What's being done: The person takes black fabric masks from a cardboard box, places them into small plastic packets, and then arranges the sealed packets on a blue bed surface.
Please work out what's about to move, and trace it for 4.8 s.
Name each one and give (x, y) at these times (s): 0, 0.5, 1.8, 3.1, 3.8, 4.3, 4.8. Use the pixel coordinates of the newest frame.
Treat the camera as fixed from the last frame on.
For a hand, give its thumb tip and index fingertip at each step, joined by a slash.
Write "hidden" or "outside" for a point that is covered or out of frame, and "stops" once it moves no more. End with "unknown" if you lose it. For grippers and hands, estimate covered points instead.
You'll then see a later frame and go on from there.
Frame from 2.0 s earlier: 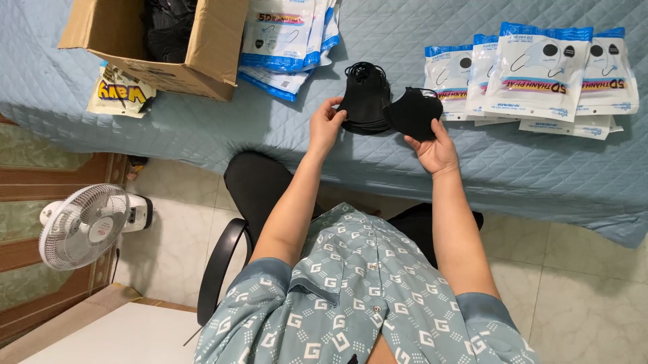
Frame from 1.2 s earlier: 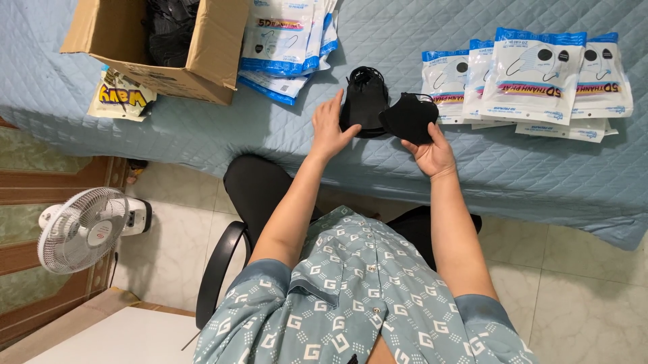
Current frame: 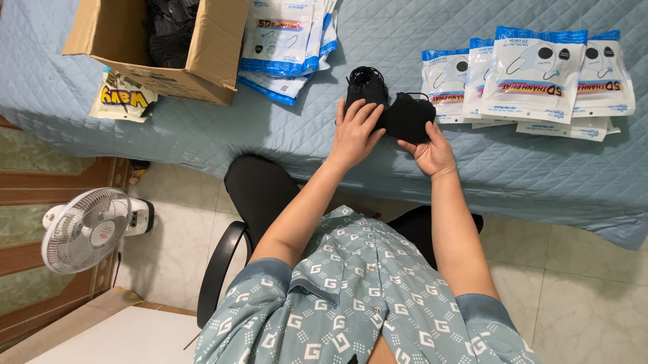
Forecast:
black fabric mask: hidden hidden (356, 84) (364, 104) hidden hidden hidden
left hand: (384, 128)/(382, 106) (386, 126)/(384, 124) (334, 103)/(334, 98) (365, 133)/(344, 92) (365, 139)/(346, 94) (376, 130)/(375, 115) (374, 127)/(374, 108)

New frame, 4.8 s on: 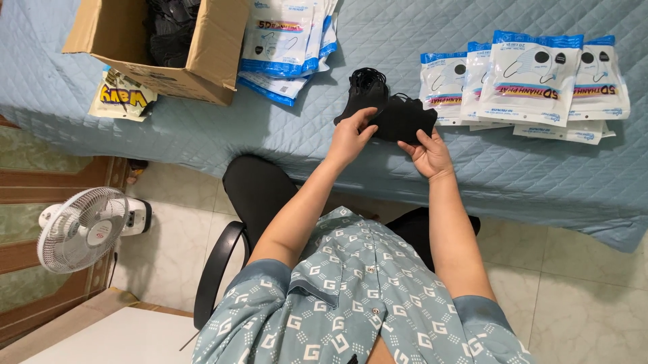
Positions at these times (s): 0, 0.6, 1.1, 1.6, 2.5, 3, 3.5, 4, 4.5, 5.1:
stack of black fabric masks: (364, 98) (364, 98) (364, 98) (364, 98) (364, 98) (364, 98) (364, 98) (364, 98) (371, 125) (396, 142)
small bunch of black masks: (406, 119) (410, 119) (412, 119) (411, 119) (409, 120) (405, 124) (374, 100) hidden hidden hidden
black fabric mask: hidden (356, 72) (365, 99) (366, 104) hidden hidden hidden hidden hidden hidden
left hand: (375, 129)/(375, 110) (335, 94)/(334, 84) (344, 114)/(345, 103) (345, 119)/(348, 105) (382, 123)/(382, 114) (382, 127)/(386, 120) (348, 109)/(349, 98) (346, 111)/(335, 101) (363, 125)/(347, 113) (367, 136)/(358, 124)
right hand: (421, 131)/(422, 119) (430, 123)/(428, 113) (432, 124)/(430, 114) (431, 124)/(429, 114) (428, 126)/(426, 116) (425, 127)/(420, 117) (434, 122)/(417, 109) (431, 122)/(419, 108) (401, 119)/(400, 112) (379, 134)/(389, 106)

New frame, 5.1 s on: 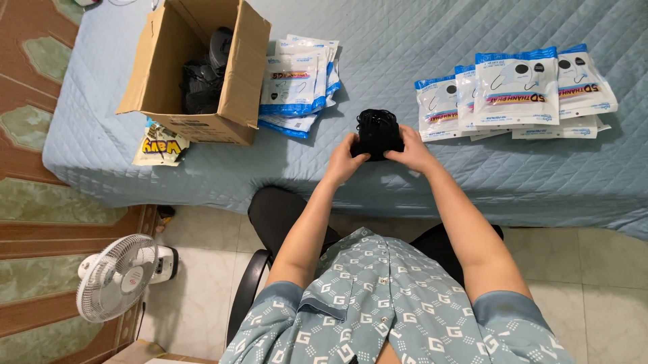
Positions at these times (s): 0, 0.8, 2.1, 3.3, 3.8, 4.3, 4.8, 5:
stack of black fabric masks: (378, 136) (376, 155) (387, 145) (385, 131) (384, 138) (391, 141) (385, 148) (385, 149)
left hand: (370, 155)/(361, 145) (364, 153)/(366, 143) (351, 142)/(328, 127) (367, 146)/(364, 128) (372, 156)/(363, 139) (370, 164)/(371, 143) (372, 168)/(369, 150) (364, 165)/(358, 148)
right hand: (382, 153)/(389, 128) (375, 158)/(380, 144) (391, 145)/(393, 140) (390, 149)/(397, 108) (376, 159)/(376, 122) (364, 155)/(378, 121) (374, 167)/(380, 132) (393, 155)/(390, 137)

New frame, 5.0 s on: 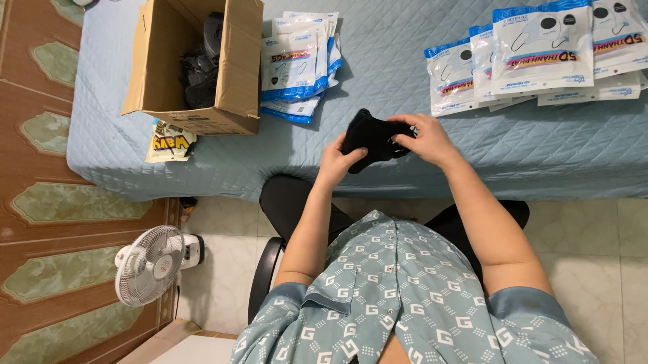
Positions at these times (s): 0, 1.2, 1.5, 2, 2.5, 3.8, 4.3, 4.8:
stack of black fabric masks: (376, 140) (371, 145) (367, 146) (368, 160) (374, 157) (368, 144) (366, 150) (363, 153)
left hand: (365, 151)/(359, 134) (352, 163)/(346, 145) (348, 163)/(347, 143) (361, 174)/(359, 144) (364, 176)/(341, 123) (364, 162)/(356, 142) (366, 161)/(360, 147) (360, 169)/(356, 144)
right hand: (395, 139)/(391, 120) (391, 147)/(400, 117) (380, 172)/(386, 111) (377, 166)/(374, 154) (383, 160)/(382, 149) (378, 155)/(393, 111) (376, 156)/(377, 130) (368, 155)/(369, 125)

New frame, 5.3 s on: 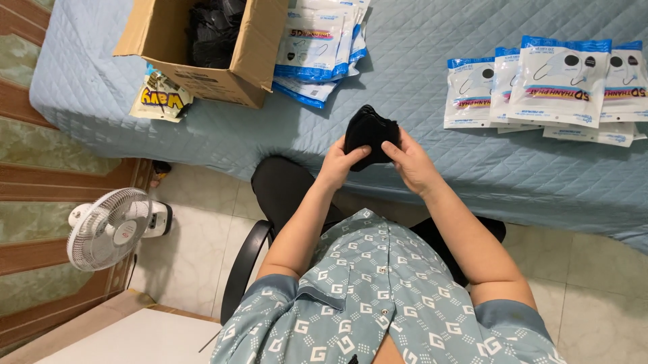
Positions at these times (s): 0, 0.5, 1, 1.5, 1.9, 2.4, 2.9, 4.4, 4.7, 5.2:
stack of black fabric masks: (371, 135) (343, 123) (342, 129) (342, 131) (347, 125) (347, 125) (351, 125) (347, 124) stops
white and blue plastic packet: (309, 43) (309, 43) (316, 48) (319, 48) (342, 39) (415, 70) (420, 124) (454, 46) (415, 105) (417, 107)
left hand: (369, 151)/(365, 138) (345, 131)/(337, 122) (348, 133)/(342, 126) (349, 134)/(343, 126) (347, 132)/(342, 125) (345, 134)/(342, 125) (350, 130)/(342, 122) (347, 131)/(342, 125) (349, 131)/(342, 125) (345, 128)/(336, 119)
right hand: (381, 144)/(382, 120) (353, 92)/(355, 77) (318, 86)/(316, 68) (323, 81)/(323, 72) (364, 49)/(358, 42) (449, 87)/(449, 73) (415, 117)/(411, 103) (440, 96)/(446, 94) (399, 134)/(402, 134) (395, 135)/(400, 135)

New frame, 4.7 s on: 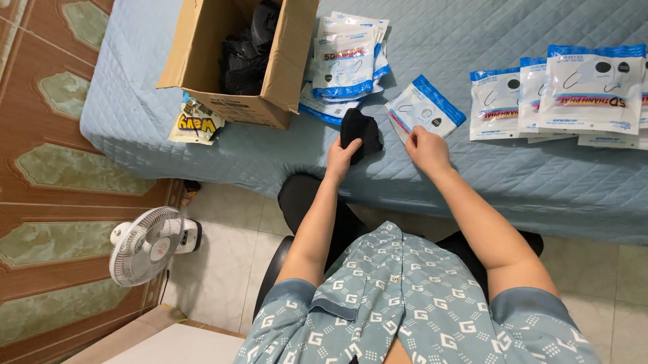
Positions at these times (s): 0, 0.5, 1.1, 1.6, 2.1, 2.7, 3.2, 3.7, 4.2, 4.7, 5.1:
stack of black fabric masks: (359, 134) (358, 131) (391, 143) (391, 144) (391, 141) (398, 152) (394, 156) (396, 163) (391, 164) stops
white and blue plastic packet: (425, 111) (427, 114) (422, 117) (425, 119) (437, 119) (424, 118) (419, 117) (416, 122) stops
left hand: (362, 139)/(355, 134) (358, 136)/(349, 129) (386, 147)/(387, 141) (386, 148)/(383, 140) (387, 146)/(378, 137) (388, 156)/(392, 143) (388, 158)/(384, 136) (390, 163)/(389, 140) (391, 157)/(381, 145) (399, 152)/(388, 146) (396, 156)/(387, 151)
right hand: (410, 141)/(414, 140) (407, 142)/(412, 142) (408, 142)/(412, 143) (411, 142)/(410, 144) (416, 138)/(423, 140) (402, 147)/(411, 133) (411, 142)/(417, 144) (412, 140)/(416, 142) (400, 153)/(408, 152) stops

